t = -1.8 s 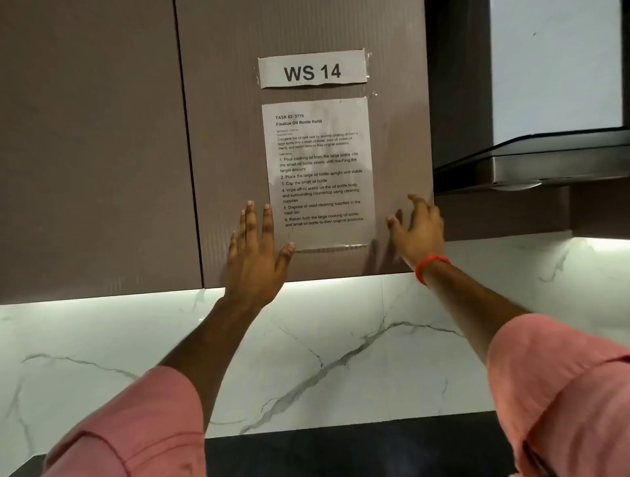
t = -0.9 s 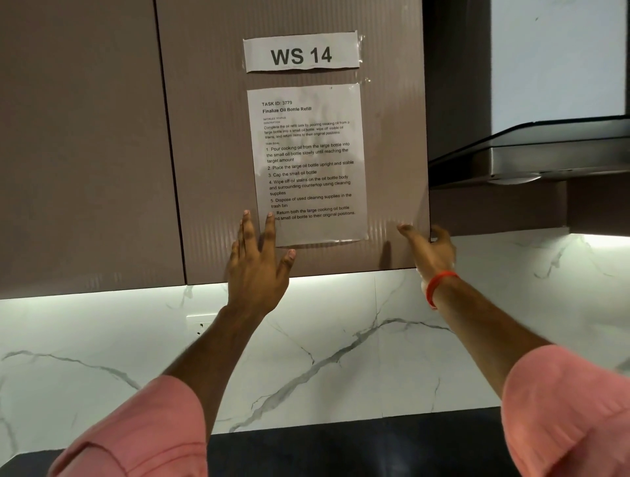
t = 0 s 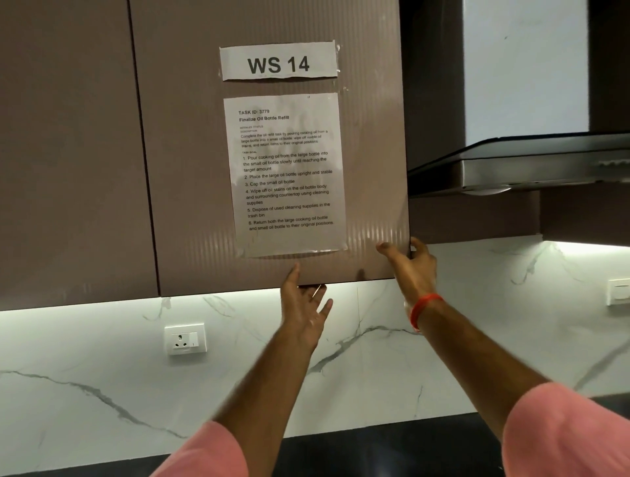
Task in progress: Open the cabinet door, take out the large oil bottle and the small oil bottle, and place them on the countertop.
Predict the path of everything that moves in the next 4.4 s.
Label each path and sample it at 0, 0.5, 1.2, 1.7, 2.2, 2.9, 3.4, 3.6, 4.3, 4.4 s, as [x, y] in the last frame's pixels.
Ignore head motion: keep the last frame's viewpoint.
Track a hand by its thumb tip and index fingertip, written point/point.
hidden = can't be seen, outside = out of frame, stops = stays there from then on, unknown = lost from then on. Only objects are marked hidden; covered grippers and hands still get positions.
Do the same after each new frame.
brown cabinet door with paper labels: [272, 126] [282, 117] [282, 74] [207, 44] [22, 11] outside outside outside [79, 176] [79, 176]
left hand: [303, 265]/[316, 276] [298, 276]/[318, 285] [420, 185]/[373, 130] [269, 49]/outside unknown
right hand: [379, 240]/[409, 237] [389, 224]/[407, 216] [420, 155]/[424, 136] outside unknown

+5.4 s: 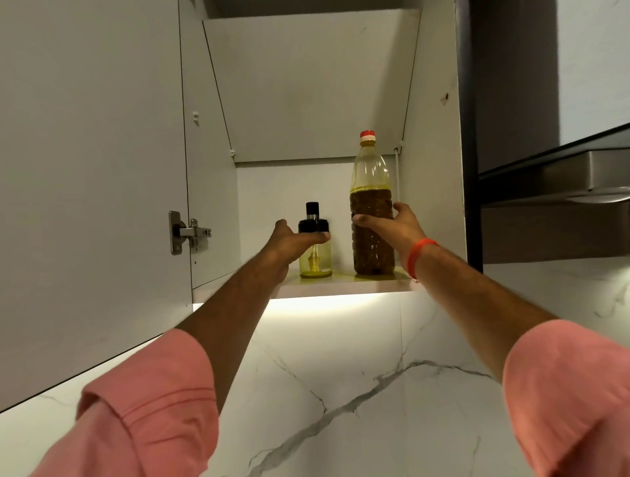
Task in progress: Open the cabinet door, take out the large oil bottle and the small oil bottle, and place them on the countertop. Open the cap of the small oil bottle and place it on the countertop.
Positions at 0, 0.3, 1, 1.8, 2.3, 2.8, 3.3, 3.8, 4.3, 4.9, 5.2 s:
large plastic oil bottle: [372, 208] [371, 208] [374, 207] [403, 201] [419, 257] [429, 387] outside outside outside outside outside
small glass oil bottle: [315, 256] [316, 255] [313, 256] [319, 273] [332, 332] outside outside outside outside outside outside
black cap with yellow brush: [313, 221] [314, 222] [309, 221] [311, 225] [319, 274] [325, 426] outside outside outside outside outside
red bottle cap: [367, 134] [367, 134] [370, 130] [398, 97] [417, 139] [422, 271] [442, 415] outside outside outside outside
left hand: [328, 231]/[287, 220] [339, 241]/[321, 232] [332, 245]/[315, 240] [340, 258]/[321, 247] [351, 319]/[340, 294] outside/[343, 444] outside outside outside outside outside
right hand: [355, 217]/[387, 205] [348, 224]/[372, 214] [351, 225]/[371, 213] [381, 222]/[401, 205] [395, 296]/[409, 262] [404, 445]/[422, 385] outside outside outside outside outside

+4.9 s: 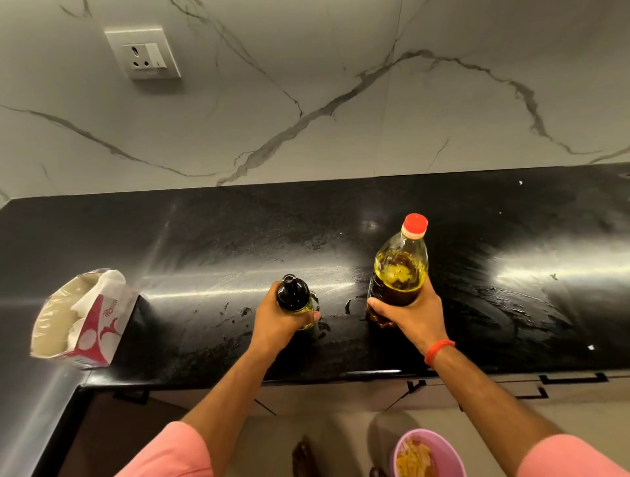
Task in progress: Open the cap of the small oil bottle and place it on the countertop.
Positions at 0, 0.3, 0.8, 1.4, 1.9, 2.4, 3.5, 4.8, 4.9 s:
black cap with yellow brush: [292, 292] [295, 295] [295, 294] [296, 298] [297, 299] [298, 302] [299, 298] [220, 304] [220, 311]
left hand: [320, 319]/[300, 289] [321, 322]/[301, 292] [291, 336]/[264, 267] [275, 312]/[313, 276] [288, 301]/[300, 284] [280, 312]/[321, 281] [292, 305]/[309, 283] [237, 318]/[217, 296] [238, 323]/[215, 303]
right hand: [367, 305]/[395, 267] [368, 308]/[397, 267] [394, 341]/[421, 314] [288, 328]/[307, 285] [282, 325]/[296, 300] [282, 324]/[298, 300] [283, 325]/[297, 301] [282, 325]/[298, 295] [282, 325]/[299, 296]

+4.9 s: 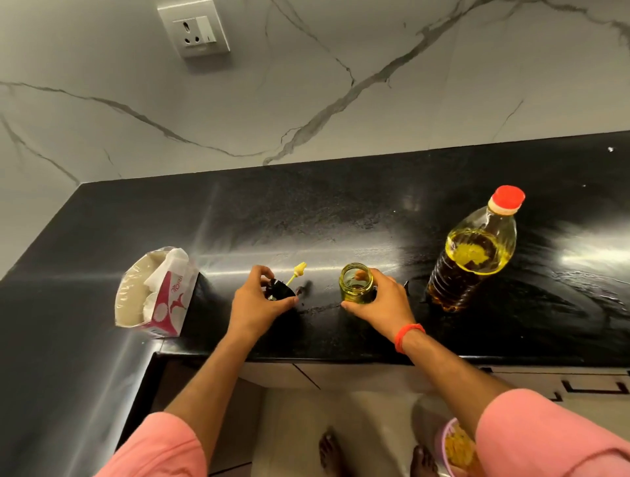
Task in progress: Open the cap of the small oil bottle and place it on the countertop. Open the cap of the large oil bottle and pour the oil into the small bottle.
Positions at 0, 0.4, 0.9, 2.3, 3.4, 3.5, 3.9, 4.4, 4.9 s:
red bottle cap: [509, 197] [509, 197] [509, 197] [506, 194] [511, 198] [510, 197] [512, 194] [515, 192] [461, 159]
left hand: [297, 301]/[275, 281] [295, 305]/[269, 286] [305, 301]/[275, 260] [503, 190]/[520, 183] [523, 202]/[510, 178] [520, 199]/[503, 179] [547, 214]/[475, 187] [519, 196]/[522, 182] [462, 157]/[469, 145]
right hand: [341, 305]/[356, 276] [341, 305]/[355, 277] [345, 309]/[371, 254] [470, 226]/[481, 206] [470, 229]/[482, 207] [470, 230]/[483, 206] [471, 233]/[481, 214] [472, 228]/[482, 211] [473, 230]/[482, 208]

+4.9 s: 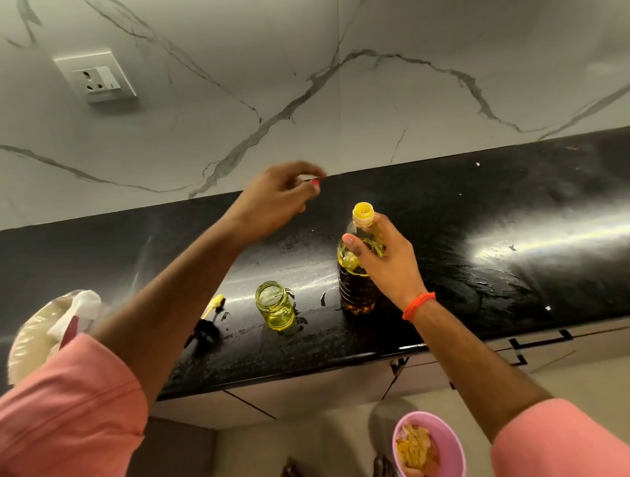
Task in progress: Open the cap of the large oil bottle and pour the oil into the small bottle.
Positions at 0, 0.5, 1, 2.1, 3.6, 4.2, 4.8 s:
large plastic oil bottle: [359, 262] [362, 260] [367, 260] [365, 254] [348, 255] [341, 270] [338, 271]
red bottle cap: [314, 183] [237, 293] [241, 311] stops
left hand: [317, 181]/[325, 171] [243, 293]/[235, 298] [240, 310]/[236, 315] [293, 314]/[266, 284] [297, 309]/[275, 286] stops
right hand: [345, 240]/[352, 221] [335, 270]/[366, 232] [330, 284]/[360, 251] [334, 281]/[357, 251] [340, 290]/[342, 250] [351, 296]/[339, 257] [354, 291]/[339, 254]

